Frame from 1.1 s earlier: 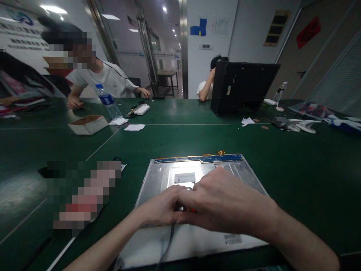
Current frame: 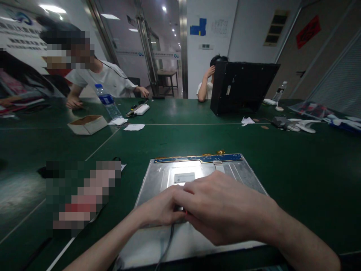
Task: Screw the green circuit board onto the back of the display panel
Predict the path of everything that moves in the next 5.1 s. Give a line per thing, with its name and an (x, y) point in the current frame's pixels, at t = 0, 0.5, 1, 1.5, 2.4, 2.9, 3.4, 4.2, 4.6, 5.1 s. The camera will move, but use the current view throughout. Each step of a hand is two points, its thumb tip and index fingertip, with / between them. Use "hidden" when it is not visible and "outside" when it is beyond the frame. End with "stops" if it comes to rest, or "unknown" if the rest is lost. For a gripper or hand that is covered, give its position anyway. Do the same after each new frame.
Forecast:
right hand: (190, 219)/(182, 209) (187, 215)/(184, 206) (183, 219)/(182, 205) (181, 226)/(180, 207) (189, 222)/(181, 209) (190, 220)/(182, 208) (183, 221)/(182, 206) (182, 233)/(182, 208) (183, 233)/(181, 210) (184, 228)/(182, 208)

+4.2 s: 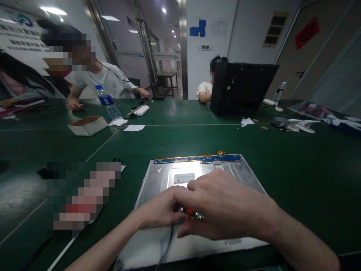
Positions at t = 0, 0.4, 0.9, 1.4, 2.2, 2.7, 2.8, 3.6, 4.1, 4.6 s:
right hand: (183, 234)/(182, 209) (184, 233)/(182, 210) (184, 228)/(182, 208) (186, 222)/(183, 207) (191, 221)/(182, 210) (190, 222)/(183, 210) (188, 228)/(182, 210) (185, 220)/(182, 206) (186, 221)/(181, 207) (190, 221)/(182, 209)

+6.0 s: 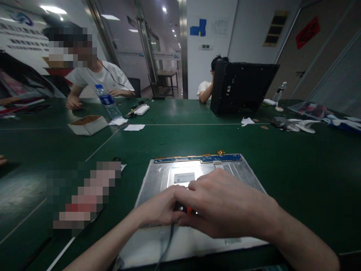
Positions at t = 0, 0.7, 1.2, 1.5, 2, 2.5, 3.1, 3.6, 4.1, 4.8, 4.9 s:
right hand: (185, 222)/(182, 206) (185, 226)/(184, 205) (189, 221)/(184, 206) (189, 216)/(187, 205) (190, 222)/(186, 207) (182, 233)/(183, 206) (189, 221)/(184, 206) (186, 227)/(183, 206) (189, 211)/(184, 205) stops

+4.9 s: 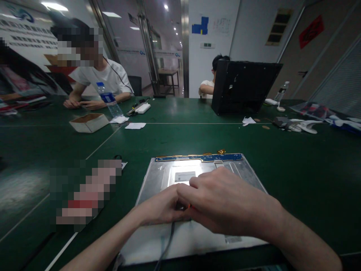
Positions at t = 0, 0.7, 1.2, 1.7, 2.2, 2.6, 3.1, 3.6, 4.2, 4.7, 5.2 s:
orange and black screwdriver: (190, 206) hidden hidden hidden hidden (191, 210) (191, 207) (206, 180) (226, 154) (231, 161) (228, 160)
left hand: (192, 216)/(192, 218) (192, 217)/(192, 216) (193, 216)/(190, 216) (188, 216)/(187, 217) (191, 215)/(190, 215) (188, 217)/(191, 215) (187, 215)/(187, 219) (187, 207)/(189, 208) (191, 182)/(192, 179) (192, 180)/(191, 183) (214, 179)/(214, 181)
right hand: (191, 209)/(189, 203) (186, 212)/(184, 202) (194, 213)/(187, 205) (192, 211)/(187, 205) (191, 212)/(185, 205) (187, 215)/(185, 205) (190, 210)/(189, 204) (204, 184)/(208, 179) (228, 156)/(230, 153) (227, 162)/(227, 158) (226, 160)/(227, 157)

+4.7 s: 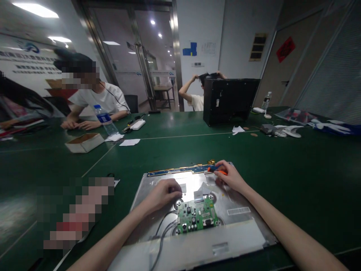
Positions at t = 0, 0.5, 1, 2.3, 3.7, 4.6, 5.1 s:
orange and black screwdriver: (218, 171) (216, 170) (209, 170) (211, 171) (213, 164) (209, 174) (210, 174)
left hand: (182, 193)/(181, 196) (202, 190)/(203, 193) (203, 192)/(204, 194) (204, 198)/(207, 198) stops
right hand: (214, 172)/(215, 168) (213, 170)/(215, 168) (207, 171)/(209, 169) (209, 172)/(211, 169) (211, 163)/(216, 149) (208, 178)/(209, 161) (210, 179)/(209, 161)

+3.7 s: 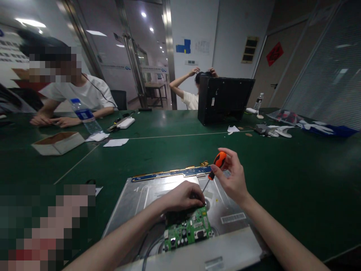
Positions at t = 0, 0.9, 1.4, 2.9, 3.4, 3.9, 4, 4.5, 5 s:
orange and black screwdriver: (215, 169) (211, 181) stops
right hand: (212, 167)/(218, 151) (209, 185)/(211, 165) (212, 186)/(212, 165) (209, 187)/(210, 169) stops

